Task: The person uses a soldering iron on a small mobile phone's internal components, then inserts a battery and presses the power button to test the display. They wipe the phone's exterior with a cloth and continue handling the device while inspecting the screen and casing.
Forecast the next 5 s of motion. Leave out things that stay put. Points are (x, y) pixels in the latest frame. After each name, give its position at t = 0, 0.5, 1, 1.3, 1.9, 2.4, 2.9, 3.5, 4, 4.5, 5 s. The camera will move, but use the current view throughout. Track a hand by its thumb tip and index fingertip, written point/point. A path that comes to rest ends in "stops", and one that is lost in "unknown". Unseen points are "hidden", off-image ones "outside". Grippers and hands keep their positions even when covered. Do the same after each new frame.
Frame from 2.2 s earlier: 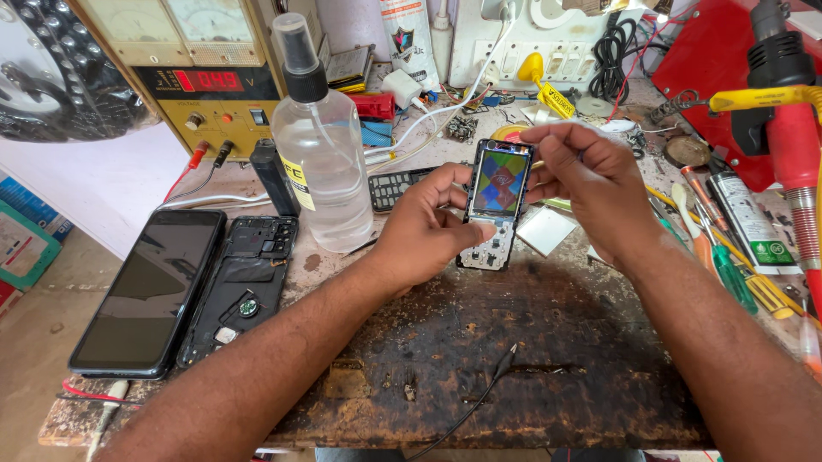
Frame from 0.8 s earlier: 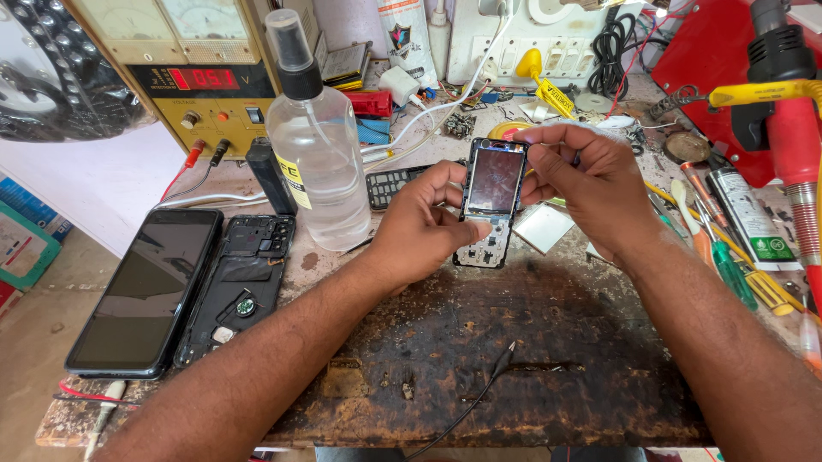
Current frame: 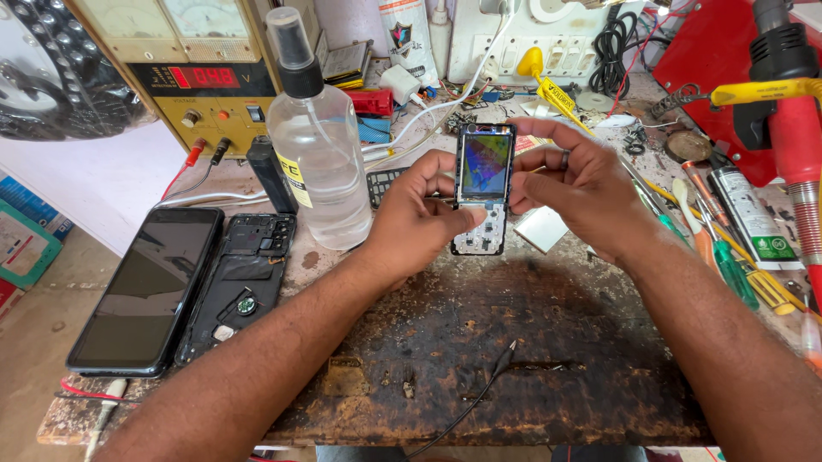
small opened keypad phone: (483, 190) (483, 191) (484, 189) (485, 190) (484, 190) (485, 188) (496, 195) (481, 192) (480, 235) (486, 256) (481, 243)
left hand: (481, 216)/(476, 176) (481, 216)/(476, 177) (480, 216)/(478, 175) (481, 216)/(478, 175) (480, 217)/(477, 175) (483, 215)/(479, 172) (487, 220)/(489, 174) (484, 212)/(477, 172) (482, 244)/(480, 188) (479, 262)/(484, 203) (483, 259)/(480, 185)
right hand: (525, 182)/(512, 130) (522, 184)/(510, 129) (524, 186)/(513, 129) (524, 184)/(512, 130) (523, 185)/(512, 129) (525, 169)/(501, 164) (525, 182)/(516, 163) (551, 179)/(556, 173) (531, 198)/(516, 195) (525, 281)/(498, 214) (523, 266)/(508, 214)

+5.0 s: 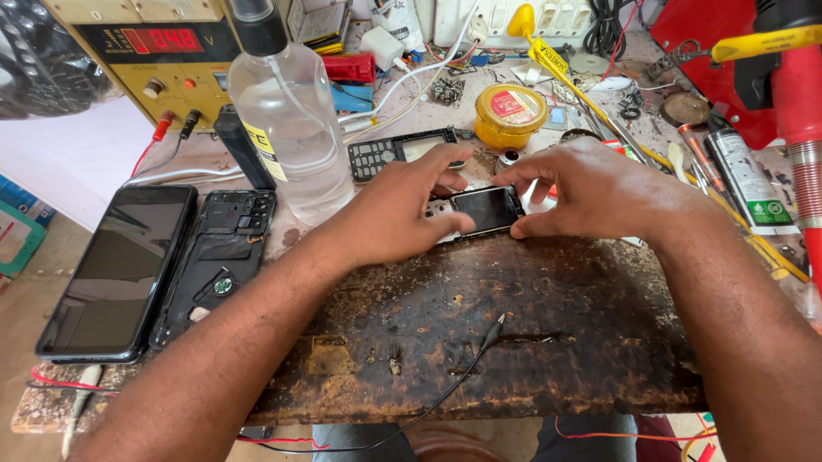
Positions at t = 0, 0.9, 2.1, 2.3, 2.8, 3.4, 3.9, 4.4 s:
small opened keypad phone: (465, 214) (475, 222) (460, 230) (453, 229) stops
left hand: (467, 231)/(463, 151) (473, 262)/(496, 168) (424, 242)/(456, 186) (425, 245)/(463, 182) (436, 254)/(459, 190) (432, 253)/(455, 182) (432, 254)/(453, 176) (434, 254)/(457, 169)
right hand: (510, 237)/(494, 182) (516, 253)/(523, 203) (474, 268)/(484, 239) (463, 281)/(479, 240) (474, 242)/(477, 227) (469, 231)/(477, 223) (476, 231)/(482, 225) (465, 223)/(467, 216)

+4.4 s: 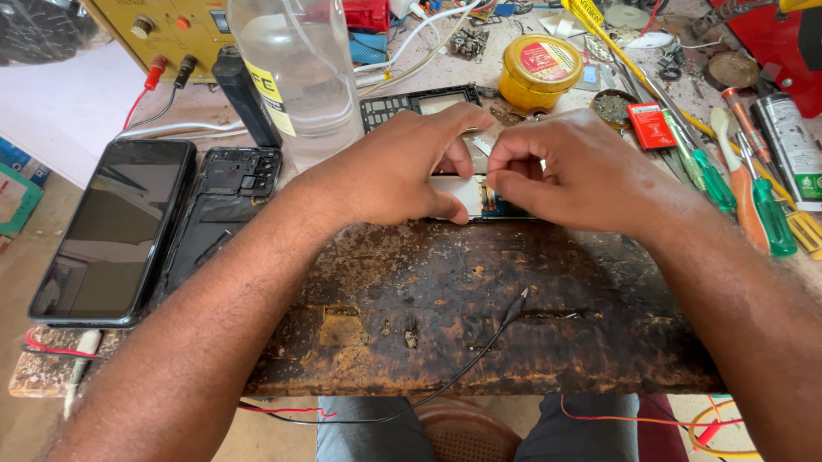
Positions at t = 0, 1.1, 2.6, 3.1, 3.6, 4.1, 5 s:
white rectangular display panel: (574, 162) (574, 162) (574, 162) (574, 162) (574, 162) (574, 162) (581, 94)
left hand: (462, 221)/(494, 124) (463, 222)/(494, 124) (462, 220)/(494, 124) (464, 220)/(499, 124) (468, 222)/(500, 130) (467, 241)/(497, 124) (525, 117)/(518, 95)
right hand: (500, 187)/(502, 179) (507, 197)/(521, 192) (499, 205)/(504, 189) (501, 189)/(510, 181) (590, 151)/(609, 136) (607, 142)/(610, 119) (590, 67)/(607, 49)

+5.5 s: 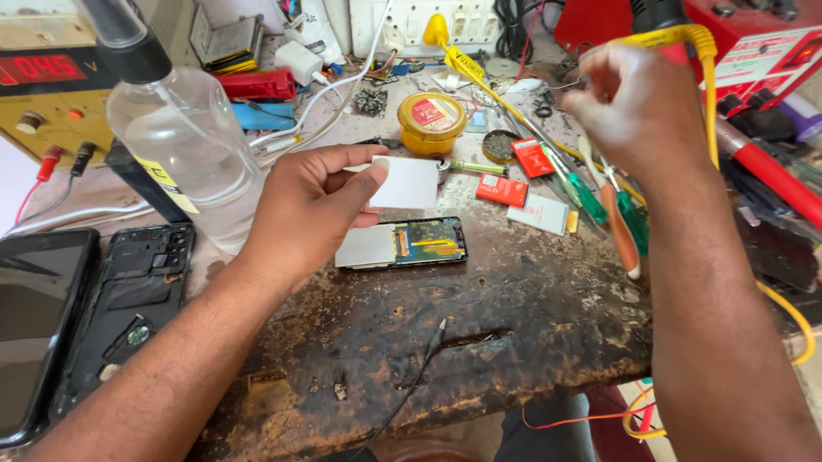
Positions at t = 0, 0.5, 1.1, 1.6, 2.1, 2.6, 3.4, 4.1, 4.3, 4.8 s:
white rectangular display panel: (403, 182) (396, 174) (382, 156) (386, 142) (383, 139) (376, 129) (396, 144) (422, 183) (431, 186) (426, 171)
orange and white toothbrush: (614, 212) (613, 215) (491, 162) (473, 166) (468, 174) (441, 194) (508, 154) (536, 192) (532, 180) (538, 182)
left hand: (383, 172)/(391, 159) (356, 162)/(368, 156) (334, 152)/(346, 152) (335, 147)/(344, 142) (330, 145)/(337, 138) (316, 135)/(330, 133) (333, 147)/(348, 142) (366, 157)/(389, 146) (384, 178)/(401, 151) (398, 174)/(402, 144)
right hand: (564, 104)/(579, 95) (601, 194)/(605, 168) (504, 179)/(495, 152) (459, 173)/(460, 155) (475, 176)/(481, 165) (444, 210)/(440, 193) (494, 171)/(500, 158) (456, 204)/(468, 174) (475, 190)/(481, 167) (636, 178)/(629, 163)

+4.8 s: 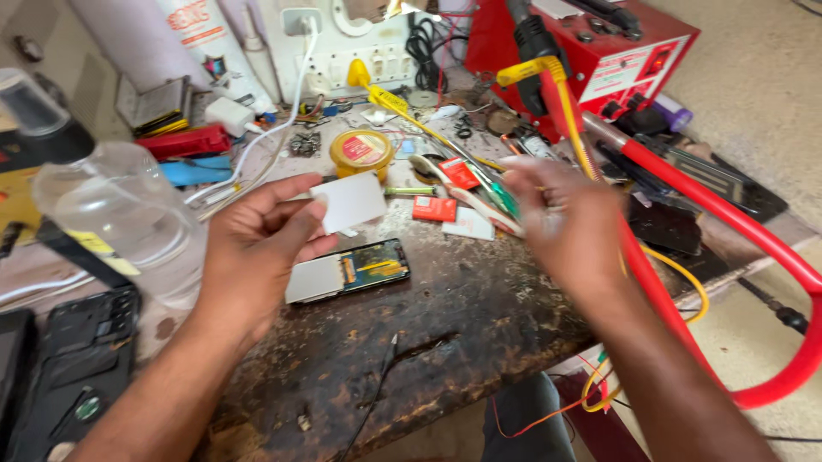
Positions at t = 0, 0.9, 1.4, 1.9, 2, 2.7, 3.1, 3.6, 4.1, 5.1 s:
white rectangular display panel: (348, 203) (351, 203) (321, 240) (321, 243) (322, 245) (319, 250) (321, 252) (322, 251) (327, 255) (446, 308)
beige cleaning cloth: hidden (724, 62) (547, 238) (509, 283) (505, 286) (503, 287) (519, 285) (496, 279) (414, 256) (481, 299)
left hand: (319, 209)/(320, 183) (319, 205)/(321, 184) (311, 208)/(317, 192) (315, 212)/(322, 197) (318, 214)/(324, 200) (316, 217)/(324, 205) (320, 219)/(325, 207) (316, 221)/(322, 205) (315, 224)/(320, 213) (429, 335)/(401, 231)
right hand: (521, 183)/(514, 172) (774, 79)/(779, 68) (568, 250)/(572, 214) (550, 272)/(517, 248) (529, 281)/(506, 255) (498, 253)/(495, 266) (521, 234)/(503, 245) (491, 233)/(485, 246) (394, 245)/(387, 234) (495, 311)/(477, 302)

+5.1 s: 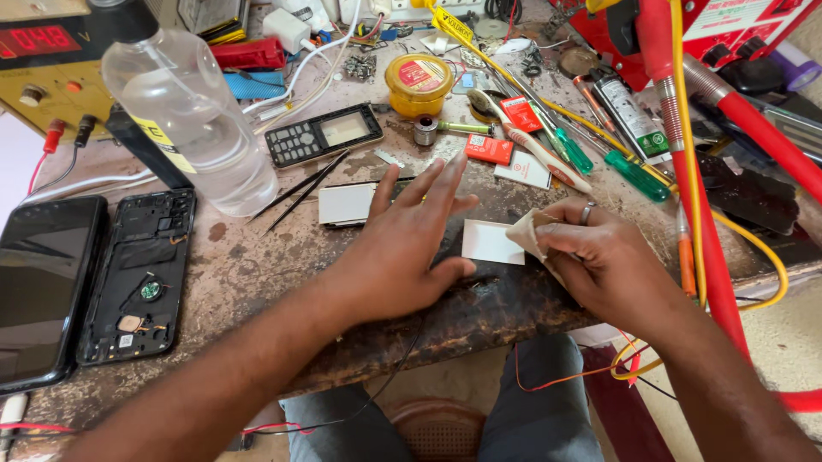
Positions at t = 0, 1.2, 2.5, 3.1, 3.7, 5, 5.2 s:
white rectangular display panel: (495, 241) (464, 242) (470, 243) (479, 242) (486, 240) stops
beige cleaning cloth: (532, 240) (477, 245) (477, 248) (514, 276) (541, 249) (490, 235) (502, 231)
left hand: (473, 266)/(460, 151) (448, 261)/(435, 160) (450, 262)/(432, 159) (452, 259)/(431, 159) (454, 256)/(435, 161) (464, 255)/(460, 177) (458, 258)/(450, 177)
right hand: (546, 253)/(528, 241) (511, 251)/(468, 241) (499, 260)/(478, 248) (534, 288)/(520, 274) (548, 274)/(532, 249) (504, 245)/(480, 227) (512, 243)/(489, 231)

